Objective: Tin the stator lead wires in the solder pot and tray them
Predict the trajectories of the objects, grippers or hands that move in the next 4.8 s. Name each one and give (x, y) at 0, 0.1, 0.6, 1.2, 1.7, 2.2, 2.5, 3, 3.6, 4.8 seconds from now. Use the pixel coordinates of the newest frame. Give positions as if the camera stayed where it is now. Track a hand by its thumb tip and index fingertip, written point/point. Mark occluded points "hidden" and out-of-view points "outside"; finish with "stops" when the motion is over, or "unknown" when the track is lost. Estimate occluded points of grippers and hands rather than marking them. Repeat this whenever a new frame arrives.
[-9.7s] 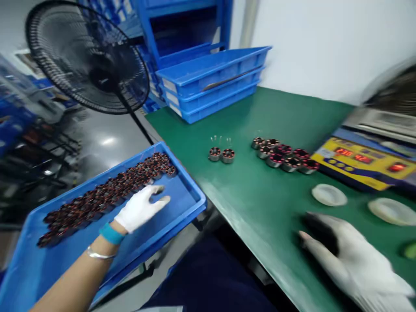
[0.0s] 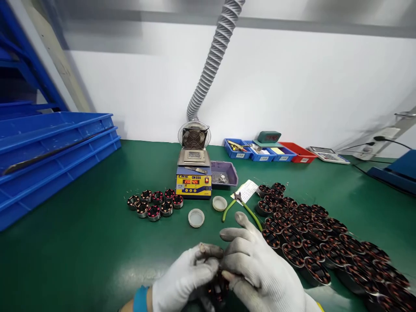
copper-wound stator with lead wires: (218, 282) (209, 261) (206, 271) (216, 241) (217, 248) (218, 255) (221, 246) (217, 215) (211, 206) (199, 135)
left hand: (200, 256)/(202, 257) (201, 263)/(195, 249) (187, 247)/(200, 259) (186, 268)/(173, 290) (170, 235)/(164, 251) (151, 230)/(143, 253) (144, 214)/(159, 232) outside outside outside/(210, 306)
right hand: (211, 260)/(204, 268) (213, 256)/(209, 267) (201, 265)/(191, 234) (207, 246)/(200, 224) (210, 256)/(199, 230) (210, 261)/(200, 235) (207, 251)/(202, 228) (199, 226)/(192, 203) (193, 213)/(187, 200) (181, 146)/(182, 138)

